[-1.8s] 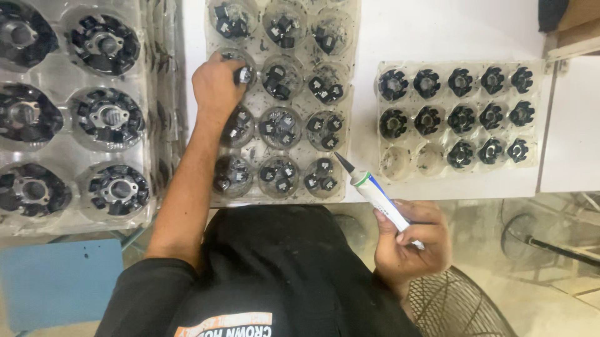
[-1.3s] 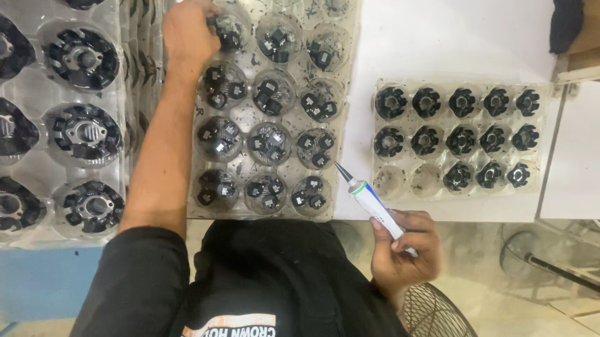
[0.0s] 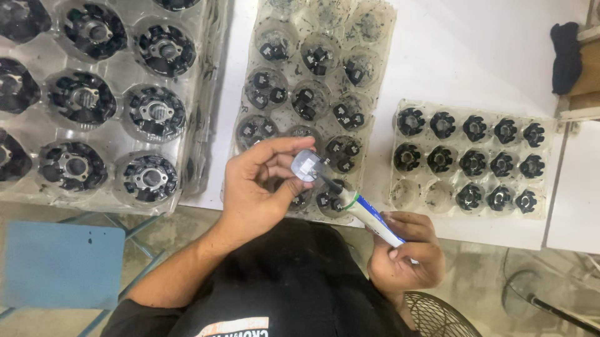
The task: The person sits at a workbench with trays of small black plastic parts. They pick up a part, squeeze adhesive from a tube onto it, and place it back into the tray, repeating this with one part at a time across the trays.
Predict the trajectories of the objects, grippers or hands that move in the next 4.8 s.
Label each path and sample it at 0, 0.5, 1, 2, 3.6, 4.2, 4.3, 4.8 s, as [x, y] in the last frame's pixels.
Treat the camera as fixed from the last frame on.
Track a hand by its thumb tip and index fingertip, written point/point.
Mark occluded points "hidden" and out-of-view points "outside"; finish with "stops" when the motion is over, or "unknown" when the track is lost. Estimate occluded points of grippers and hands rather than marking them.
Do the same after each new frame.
white and blue adhesive tube: [369, 216] [362, 225] [365, 223] [368, 223] [390, 202] [392, 200] [389, 200] [332, 228]
small black plastic part: [307, 166] [307, 174] [307, 170] [316, 187] [268, 34] stops
small black plastic part: [268, 51] [268, 51] [268, 51] [268, 51] [268, 51] [265, 47] [269, 74] [266, 178]
left hand: [304, 178]/[310, 142] [301, 186]/[310, 152] [303, 183]/[309, 148] [309, 199]/[320, 172] [267, 42]/[264, 27] [274, 48]/[266, 30] [278, 80]/[278, 60] [262, 195]/[264, 156]
right hand: [371, 217]/[397, 246] [372, 225]/[392, 256] [376, 227]/[392, 255] [377, 227]/[396, 255] [391, 208]/[414, 230] [390, 207]/[415, 230] [385, 209]/[412, 228] [331, 226]/[362, 255]

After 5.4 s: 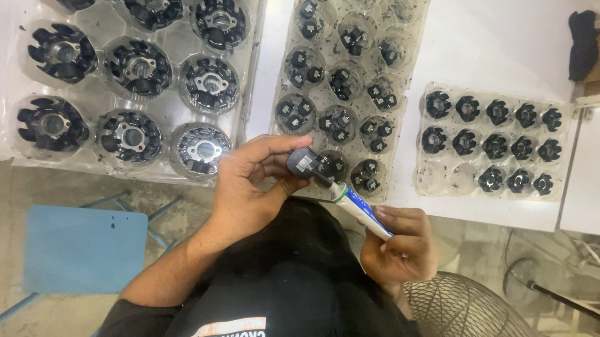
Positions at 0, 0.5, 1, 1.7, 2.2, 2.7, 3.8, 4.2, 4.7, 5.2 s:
white and blue adhesive tube: [360, 210] [353, 216] [348, 218] [350, 226] [348, 226] [364, 219] [431, 179] [430, 170] [423, 163] [404, 162]
small black plastic part: [303, 163] [295, 166] [286, 166] [294, 193] [291, 195] [289, 181] [325, 22] stops
small black plastic part: [309, 29] [309, 29] [309, 29] [309, 29] [309, 29] [309, 29] hidden hidden hidden [308, 104]
left hand: [300, 180]/[308, 141] [294, 184]/[300, 144] [291, 185]/[294, 147] [287, 207]/[300, 175] [283, 206]/[298, 179] [284, 193]/[294, 167] [321, 30]/[327, 10] [323, 33]/[326, 10] [314, 32]/[306, 7] [321, 110]/[324, 95]
right hand: [372, 214]/[391, 243] [361, 220]/[381, 246] [358, 221]/[376, 251] [359, 227]/[376, 260] [358, 232]/[375, 262] [364, 225]/[390, 249] [431, 184]/[453, 204] [430, 177]/[452, 194] [423, 170]/[443, 187] [403, 174]/[424, 185]

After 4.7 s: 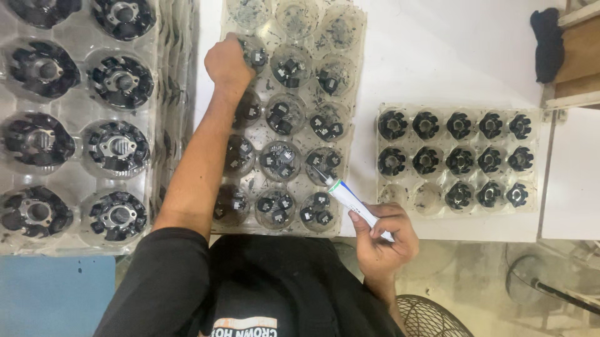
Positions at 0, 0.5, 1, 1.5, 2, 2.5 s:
white and blue adhesive tube: [354, 205] [334, 206] [296, 253] [279, 269] [272, 278] [273, 280]
small black plastic part: hidden [241, 146] [214, 219] [187, 239] stops
left hand: [252, 65]/[238, 41] [256, 151]/[258, 134] [224, 223]/[217, 181] [204, 239]/[200, 209] [210, 247]/[208, 214] [211, 246]/[208, 211]
right hand: [355, 212]/[375, 231] [333, 220]/[356, 229] [297, 257]/[323, 286] [285, 269]/[302, 307] [287, 279]/[297, 318] [284, 279]/[297, 320]

